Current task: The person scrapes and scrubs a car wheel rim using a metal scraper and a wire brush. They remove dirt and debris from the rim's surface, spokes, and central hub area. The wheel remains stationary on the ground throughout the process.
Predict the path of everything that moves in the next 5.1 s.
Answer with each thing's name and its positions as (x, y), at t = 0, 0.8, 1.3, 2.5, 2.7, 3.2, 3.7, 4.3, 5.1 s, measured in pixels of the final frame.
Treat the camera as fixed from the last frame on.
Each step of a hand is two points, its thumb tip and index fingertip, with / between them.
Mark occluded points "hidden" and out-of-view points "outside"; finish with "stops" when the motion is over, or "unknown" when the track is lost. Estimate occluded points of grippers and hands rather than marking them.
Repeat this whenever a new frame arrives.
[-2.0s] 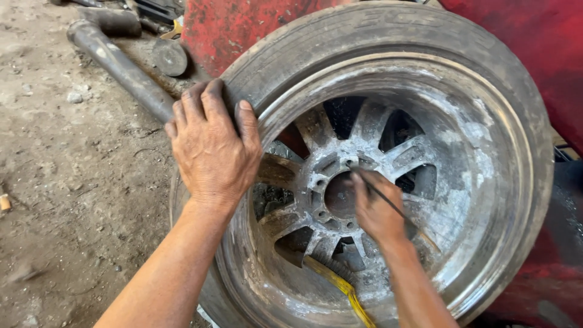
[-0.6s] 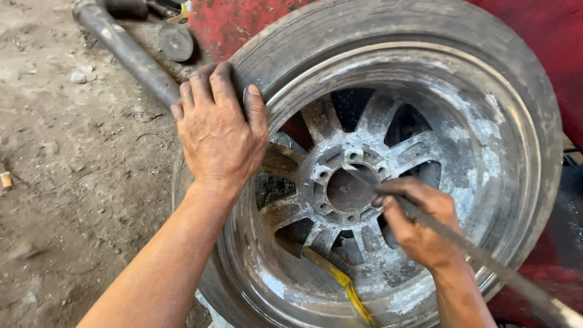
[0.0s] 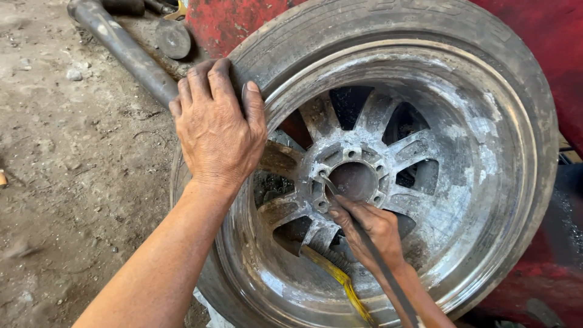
long thin metal scraper blade: (378, 260) (362, 240) (358, 210) (362, 204) (386, 201) (382, 206) (359, 197) (371, 190) (406, 264)
right hand: (331, 215)/(335, 200) (335, 191)/(332, 182) (332, 181)/(327, 179) (336, 185)/(326, 186) (333, 183)/(328, 179) (341, 182)/(334, 186) (322, 184)/(320, 177) (330, 176)/(326, 173) (345, 225)/(341, 218)

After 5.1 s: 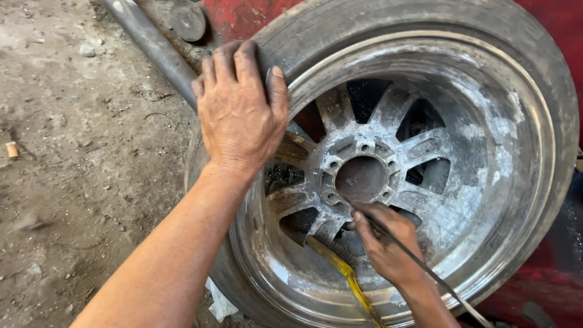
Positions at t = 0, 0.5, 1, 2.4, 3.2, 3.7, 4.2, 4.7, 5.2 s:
long thin metal scraper blade: (414, 259) (384, 238) (354, 273) (347, 260) (335, 274) (330, 275) (318, 270) (310, 265) (308, 263)
left hand: (280, 70)/(249, 45) (278, 69)/(253, 44) (277, 69)/(253, 45) (275, 67)/(244, 42) (278, 66)/(249, 52) (277, 66)/(254, 61) (278, 67)/(251, 47) (282, 68)/(263, 51) (288, 65)/(263, 44)
right hand: (355, 217)/(350, 210) (349, 203)/(343, 210) (332, 230)/(328, 219) (329, 217)/(335, 194) (327, 239)/(331, 208) (328, 236)/(332, 202) (324, 222)/(328, 198) (317, 224)/(322, 197) (313, 232)/(310, 206)

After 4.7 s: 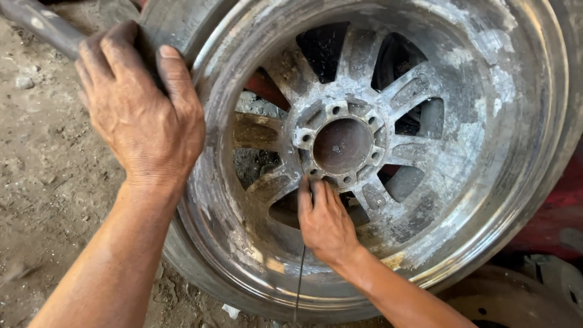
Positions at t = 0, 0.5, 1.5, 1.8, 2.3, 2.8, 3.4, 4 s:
long thin metal scraper blade: (303, 251) (300, 249) (321, 242) (331, 249) (326, 246) (332, 238) (326, 227) (311, 226)
left hand: (167, 46)/(135, 30) (163, 40)/(129, 20) (165, 41)/(132, 22) (166, 42)/(132, 23) (166, 44)/(129, 21) (167, 44)/(130, 25) (165, 44)/(132, 21) (164, 42)/(129, 18)
right hand: (303, 205)/(301, 176) (301, 215)/(291, 188) (313, 200)/(304, 174) (327, 208)/(310, 183) (318, 206)/(302, 179) (311, 194)/(311, 163) (306, 191)/(308, 157) (304, 194)/(310, 157)

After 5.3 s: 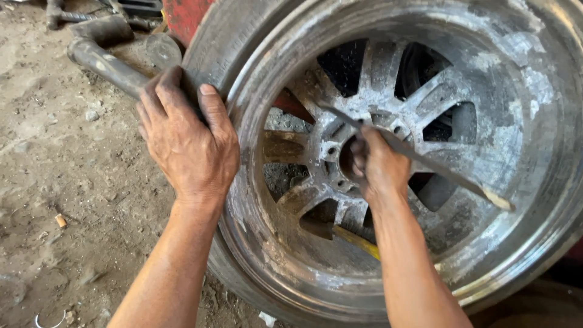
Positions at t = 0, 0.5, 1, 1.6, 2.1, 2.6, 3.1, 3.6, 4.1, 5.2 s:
long thin metal scraper blade: (414, 156) (402, 159) (423, 111) (414, 139) (410, 159) (419, 143) (412, 130) (416, 150) (432, 150) (412, 139)
right hand: (365, 129)/(358, 133) (355, 126)/(347, 133) (354, 90)/(342, 91) (360, 108)/(349, 114) (364, 125)/(358, 126) (360, 106)/(348, 90) (350, 94)/(340, 82) (361, 102)/(353, 95) (372, 119)/(366, 111) (362, 114)/(354, 109)

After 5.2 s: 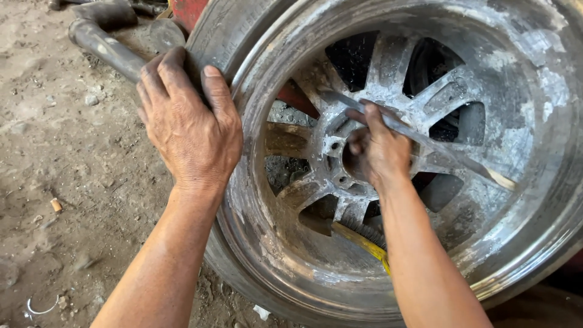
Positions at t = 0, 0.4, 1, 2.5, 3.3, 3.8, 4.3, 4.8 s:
long thin metal scraper blade: (419, 138) (444, 99) (444, 58) (436, 73) (431, 122) (438, 74) (447, 77) (443, 58)
right hand: (369, 110)/(360, 104) (367, 66)/(355, 66) (368, 45)/(363, 49) (345, 76)/(341, 77) (326, 81)/(330, 94) (341, 88)/(334, 89) (336, 81)/(329, 77) (340, 90)/(339, 92)

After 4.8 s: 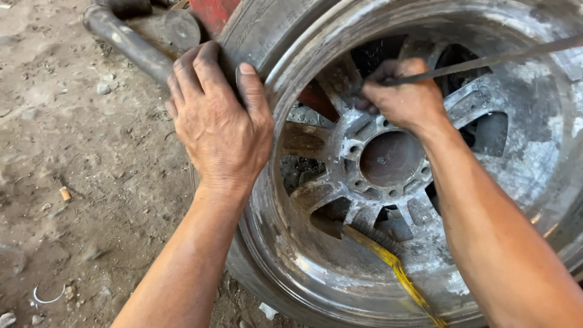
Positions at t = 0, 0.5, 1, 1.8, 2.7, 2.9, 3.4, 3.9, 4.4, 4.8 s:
long thin metal scraper blade: (474, 64) (480, 81) (481, 70) (472, 99) (430, 125) (437, 119) (466, 98) (446, 146) (413, 194) (445, 146)
right hand: (363, 91)/(361, 93) (361, 76)/(359, 81) (363, 96)/(356, 93) (362, 77)/(357, 81) (363, 107)/(361, 111) (367, 101)/(362, 117) (357, 91)/(354, 96) (354, 123)/(351, 116) (344, 127)/(341, 133) (348, 100)/(339, 93)

